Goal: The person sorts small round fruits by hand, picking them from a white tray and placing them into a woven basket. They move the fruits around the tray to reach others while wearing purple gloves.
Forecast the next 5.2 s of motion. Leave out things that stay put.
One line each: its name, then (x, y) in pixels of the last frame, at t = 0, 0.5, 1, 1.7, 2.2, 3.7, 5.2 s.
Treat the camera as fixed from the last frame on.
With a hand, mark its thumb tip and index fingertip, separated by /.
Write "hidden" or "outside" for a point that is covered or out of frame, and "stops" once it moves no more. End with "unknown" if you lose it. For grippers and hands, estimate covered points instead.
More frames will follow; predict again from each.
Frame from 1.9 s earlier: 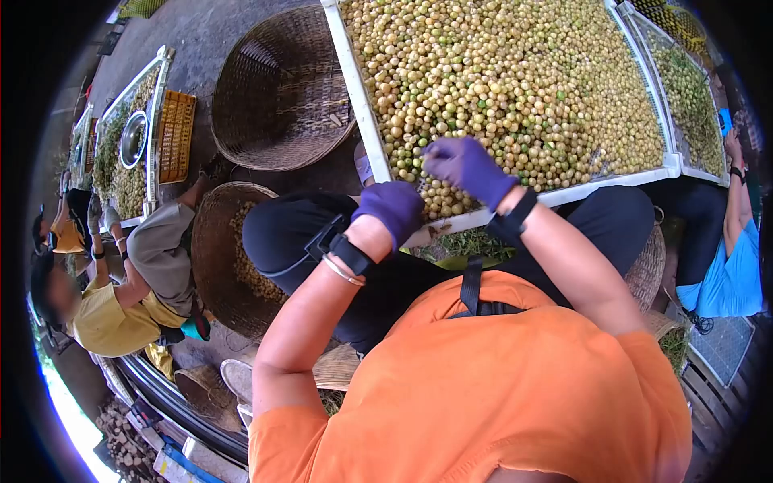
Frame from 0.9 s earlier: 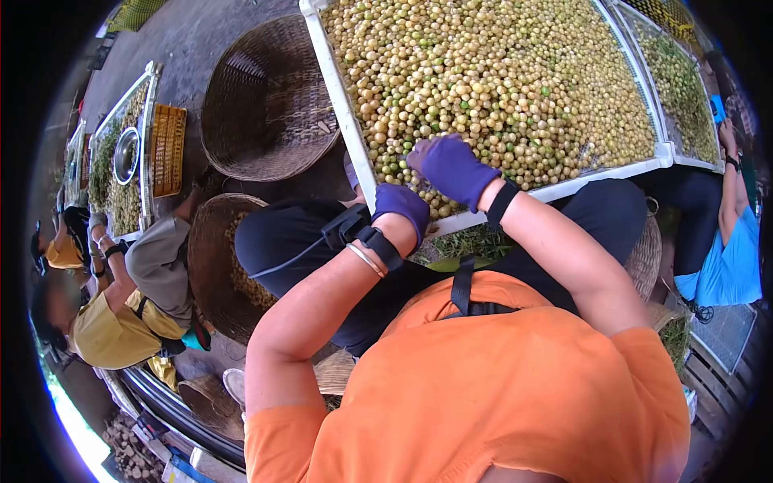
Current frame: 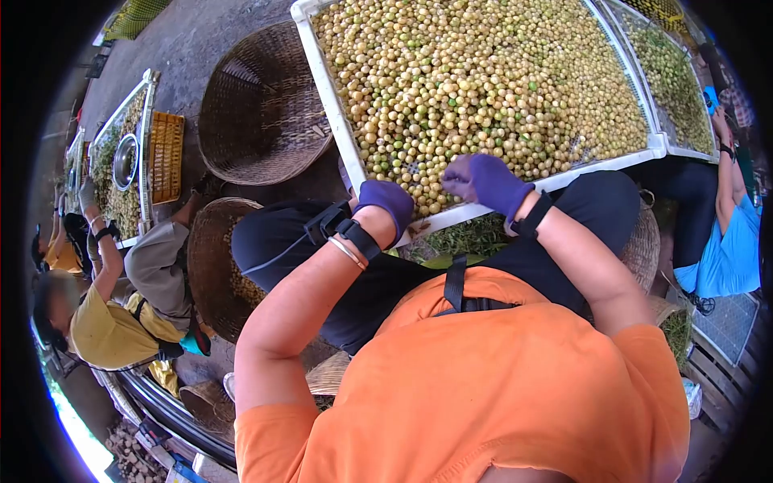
left hand: (393, 212)/(391, 213) (390, 174)/(389, 181) (390, 209)/(388, 204) (396, 174)/(396, 180) (403, 196)/(404, 192) (370, 138)/(383, 148) (376, 145)/(381, 142)
right hand: (443, 185)/(447, 179) (455, 193)/(459, 192) (453, 193)/(455, 193) (431, 169)/(429, 174) (429, 194)/(429, 193) (402, 151)/(401, 151) (399, 134)/(397, 134)

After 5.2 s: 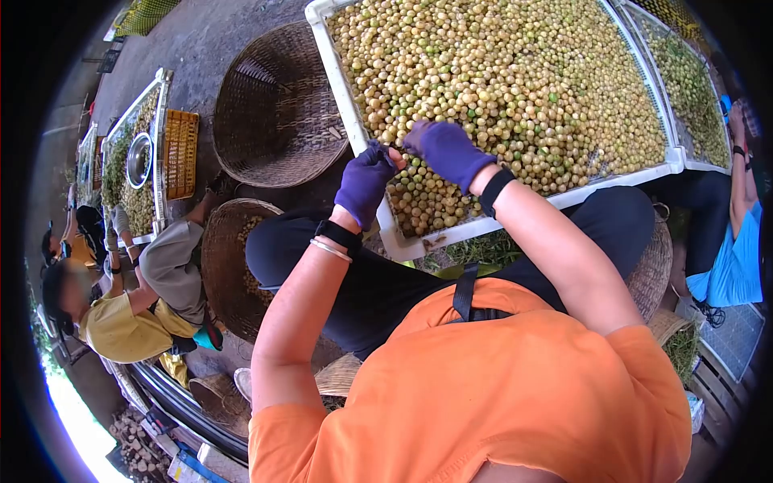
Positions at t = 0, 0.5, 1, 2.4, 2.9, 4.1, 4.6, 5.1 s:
left hand: (393, 157)/(398, 154) (386, 130)/(391, 129) (400, 116)/(400, 114) (390, 110)/(387, 111) (386, 86)/(391, 93) (432, 104)/(439, 110) (456, 175)/(459, 173) (406, 153)/(407, 158)
right hand: (416, 145)/(415, 145) (438, 130)/(434, 141) (470, 155)/(469, 161) (471, 153)/(473, 161) (482, 189)/(494, 190) (471, 154)/(470, 141) (462, 168)/(466, 161) (502, 228)/(507, 225)

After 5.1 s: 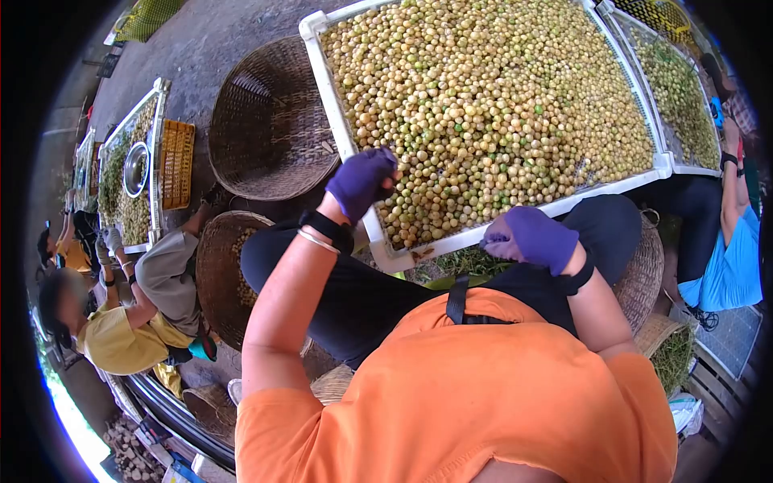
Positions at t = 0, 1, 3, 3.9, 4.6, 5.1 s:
left hand: (394, 168)/(395, 173) (456, 220)/(457, 233) (428, 167)/(426, 173) (417, 165)/(413, 153) (412, 167)/(406, 163) (414, 164)/(410, 164)
right hand: (487, 238)/(492, 236) (464, 205)/(470, 196) (456, 193)/(454, 192) (459, 183)/(455, 182) (479, 164)/(469, 164) (471, 199)/(471, 197)

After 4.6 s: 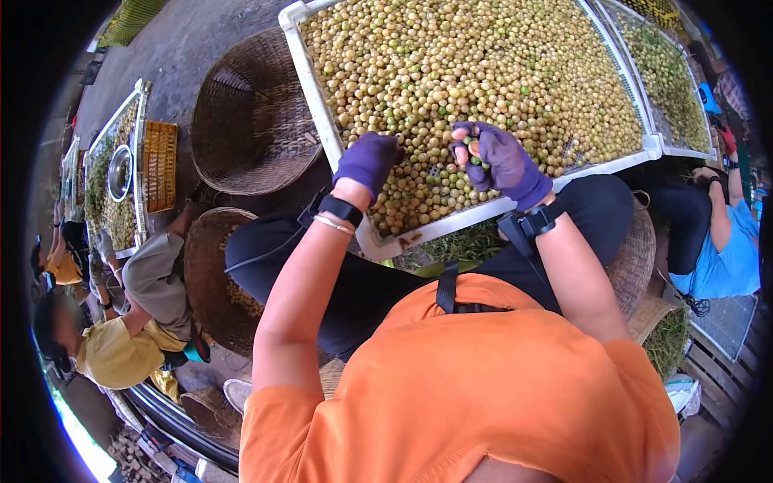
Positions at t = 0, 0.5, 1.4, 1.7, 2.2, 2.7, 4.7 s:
left hand: (395, 151)/(389, 148) (397, 148)/(394, 149) (398, 168)/(391, 170) (394, 173)/(388, 172) (436, 176)/(429, 170) (422, 171)/(415, 175) (436, 145)/(474, 131)
right hand: (465, 144)/(454, 145) (458, 182)/(457, 180) (449, 200)/(450, 200) (448, 198)/(448, 198) (460, 162)/(462, 159) (446, 169)/(444, 170) (488, 140)/(472, 146)

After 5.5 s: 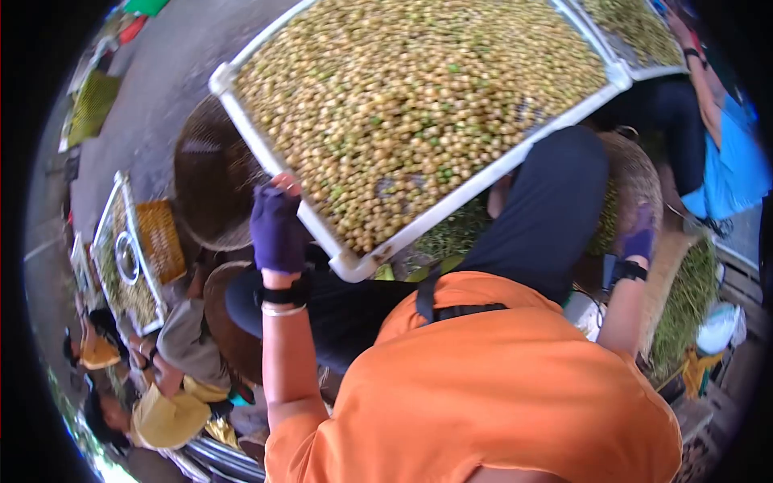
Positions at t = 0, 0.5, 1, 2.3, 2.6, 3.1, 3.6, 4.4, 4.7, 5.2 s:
left hand: (297, 194)/(294, 184) (337, 194)/(334, 191) (412, 186)/(411, 175) (370, 169)/(371, 171) (370, 169)/(381, 174) (387, 184)/(396, 185) (417, 219)/(416, 209) (388, 142)/(386, 140) (366, 156)/(354, 154) (393, 186)/(391, 179)
right hand: (634, 203)/(639, 200) (449, 166)/(448, 151) (438, 167)/(439, 164) (438, 91)/(427, 98) (405, 130)/(396, 138) (409, 185)/(413, 172) (422, 137)/(423, 127) (416, 136)/(412, 133) (406, 108)/(406, 115) (411, 153)/(410, 142)

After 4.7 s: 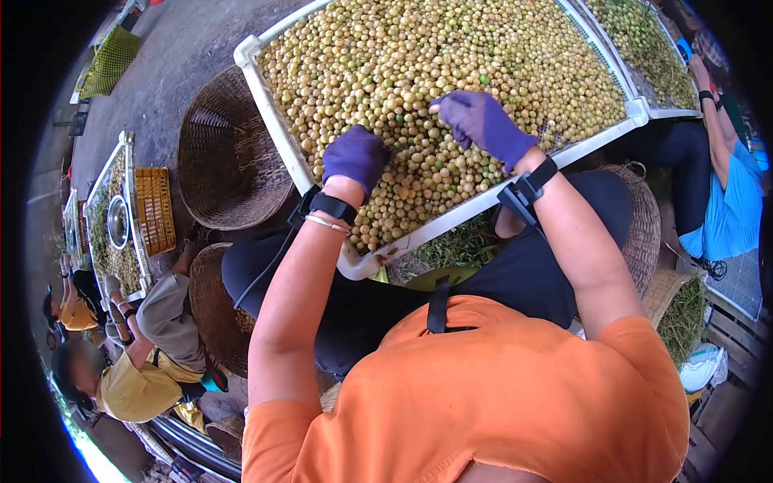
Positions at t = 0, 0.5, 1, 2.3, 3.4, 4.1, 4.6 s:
left hand: (386, 152)/(373, 148) (412, 186)/(409, 179) (408, 141)/(410, 134) (316, 149)/(327, 147) (426, 266)/(440, 243) (353, 130)/(349, 126) (363, 157)/(356, 147)
right hand: (439, 109)/(436, 116) (433, 156)/(433, 145) (443, 91)/(431, 101) (407, 120)/(414, 130) (396, 157)/(402, 152) (393, 107)/(386, 117) (396, 132)/(395, 125)

